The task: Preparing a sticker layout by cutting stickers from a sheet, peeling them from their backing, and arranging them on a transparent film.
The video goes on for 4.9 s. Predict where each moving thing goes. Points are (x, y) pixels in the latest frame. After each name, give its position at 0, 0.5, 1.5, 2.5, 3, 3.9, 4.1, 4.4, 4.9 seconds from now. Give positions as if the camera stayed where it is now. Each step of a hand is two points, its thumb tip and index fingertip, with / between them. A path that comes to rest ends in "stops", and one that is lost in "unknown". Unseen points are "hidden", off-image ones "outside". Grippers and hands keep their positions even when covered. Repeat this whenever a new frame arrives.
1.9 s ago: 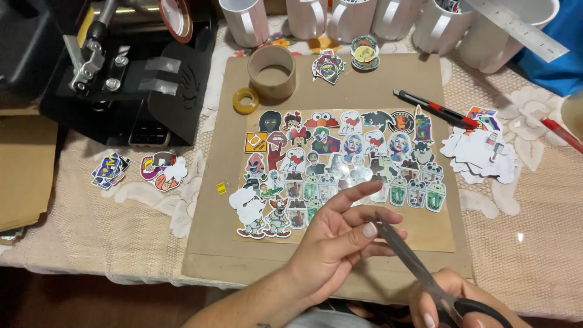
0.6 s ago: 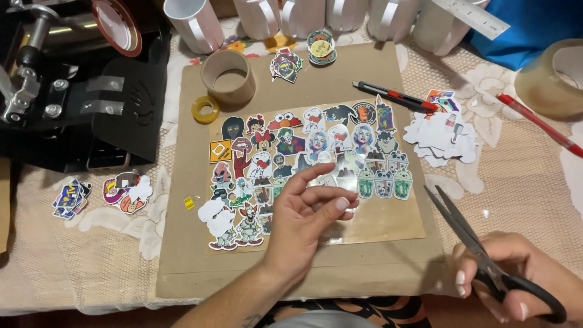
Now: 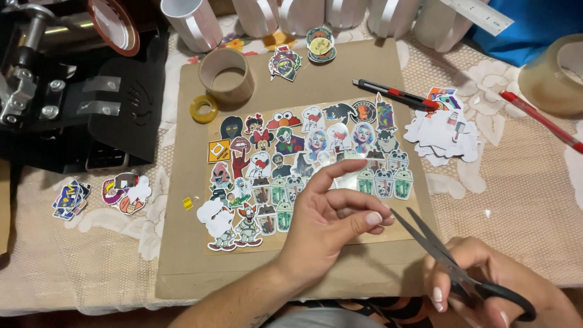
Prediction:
black-handled scissors: (455, 272) (522, 165) (493, 155) stops
pink and white sticker: (456, 129) (456, 129) (379, 167) (332, 202) (324, 204) (312, 219) (304, 219) (303, 220) (309, 223)
small strip of clear tape: (383, 211) (310, 172) hidden hidden hidden hidden hidden hidden hidden
left hand: (379, 218)/(365, 165) (300, 177)/(285, 138) (293, 195)/(267, 156) (313, 222)/(312, 212) (306, 209)/(298, 187) (292, 265)/(261, 217) (309, 271)/(280, 215) stops
right hand: (498, 306)/(437, 293) (508, 162)/(507, 151) (421, 198)/(401, 171) (362, 224)/(346, 216) (341, 220)/(336, 207) (318, 218)/(318, 215) (313, 217)/(315, 215) (310, 214)/(313, 213) (315, 222)/(315, 220)

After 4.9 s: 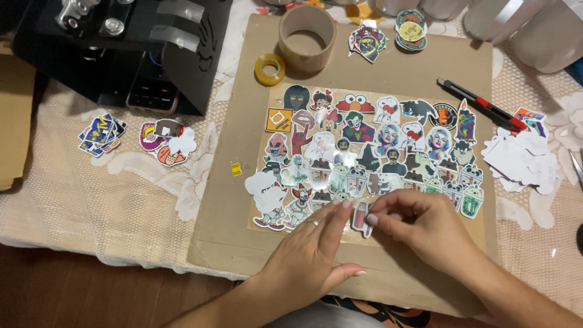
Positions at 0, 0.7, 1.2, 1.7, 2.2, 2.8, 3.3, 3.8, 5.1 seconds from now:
pink and white sticker: (363, 219) (355, 271) (349, 261) (366, 177) (342, 221) (375, 205) (359, 213) (366, 209) (382, 203)
left hand: (362, 271)/(346, 206) (341, 259)/(334, 237) (339, 257)/(324, 225) (325, 240)/(305, 194) (271, 232)/(239, 204) (287, 235)/(272, 204) (359, 274)/(348, 205) (367, 274)/(357, 203) (372, 268)/(389, 217)
right hand: (371, 219)/(369, 216) (366, 280)/(373, 274) (367, 271)/(364, 262) (377, 175)/(371, 178) (353, 221)/(362, 218) (388, 206)/(393, 192) (368, 207)/(376, 195) (374, 203)/(386, 190) (400, 231)/(397, 213)

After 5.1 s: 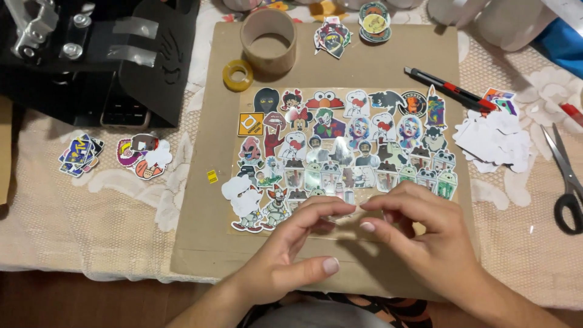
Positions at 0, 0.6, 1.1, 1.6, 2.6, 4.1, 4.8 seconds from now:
black-handled scissors: (569, 179) (569, 179) (571, 181) (537, 207) (443, 281) (578, 163) (578, 163)
small strip of clear tape: (356, 217) (369, 236) (370, 220) (392, 211) (393, 213) hidden hidden
left hand: (332, 263)/(351, 211) (365, 238)/(355, 203) (366, 223)/(370, 218) (386, 220)/(389, 213) (380, 216)/(388, 204) (331, 196)/(319, 158) (346, 199)/(333, 151)
right hand: (366, 224)/(364, 206) (377, 241)/(380, 238) (575, 204)/outside unknown

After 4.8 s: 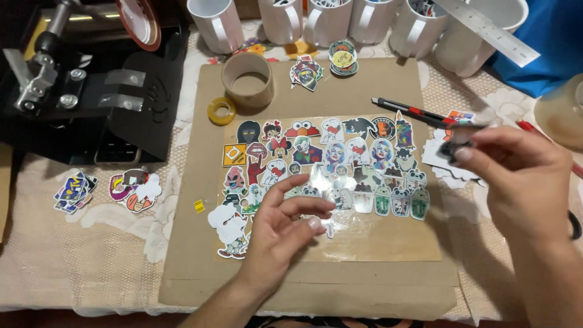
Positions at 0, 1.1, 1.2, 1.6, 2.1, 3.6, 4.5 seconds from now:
black-clad character sticker: (461, 138) (358, 198) (358, 197) (339, 205) (344, 188) (322, 218) (304, 242)
left hand: (319, 222)/(307, 178) (339, 235)/(345, 213) (342, 232)/(347, 212) (328, 226)/(306, 169) (324, 200)/(279, 132) (312, 210)/(292, 151) (297, 294)/(287, 266)
right hand: (461, 152)/(474, 139) (376, 234)/(363, 217) (378, 232)/(364, 217) (372, 219)/(357, 205) (358, 209)/(367, 191) (333, 233)/(335, 229) (303, 222)/(294, 204)

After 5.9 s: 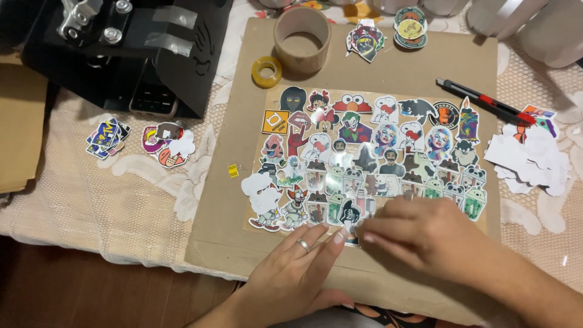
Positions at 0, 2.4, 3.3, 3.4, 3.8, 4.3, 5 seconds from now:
black-handled scissors: hidden hidden outside (441, 325) outside outside outside
left hand: (355, 302)/(339, 240) (324, 233)/(326, 219) (367, 249)/(351, 210) (368, 249)/(348, 217) (377, 263)/(386, 228) (381, 239)/(392, 236) (358, 153)/(365, 135)

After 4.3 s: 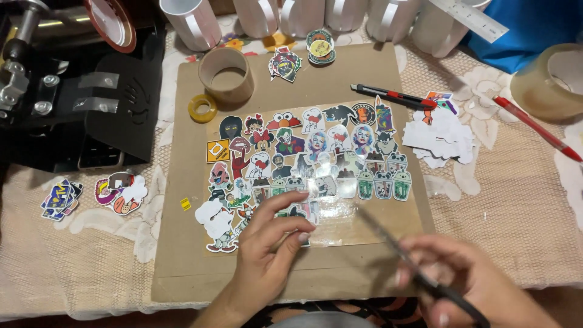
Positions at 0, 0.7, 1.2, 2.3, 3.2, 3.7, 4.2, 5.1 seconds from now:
black-handled scissors: (416, 272) (460, 201) (494, 146) stops
red and black utility knife: (394, 97) (393, 94) (395, 60) stops
bunch of colorful stickers: (439, 133) (439, 133) (439, 133) (437, 125) (446, 108) (441, 113) (460, 87) (445, 104)
left hand: (303, 230)/(312, 225) (264, 160)/(265, 144) (253, 160)/(255, 148) (256, 163)/(260, 149) (258, 163)/(260, 149) stops
right hand: (412, 291)/(402, 257) (410, 116)/(408, 85) (441, 90)/(438, 81) (429, 136)/(428, 122) (453, 97)/(446, 79) (431, 127)/(437, 100) (470, 70)/(466, 68) (462, 123)/(448, 115)

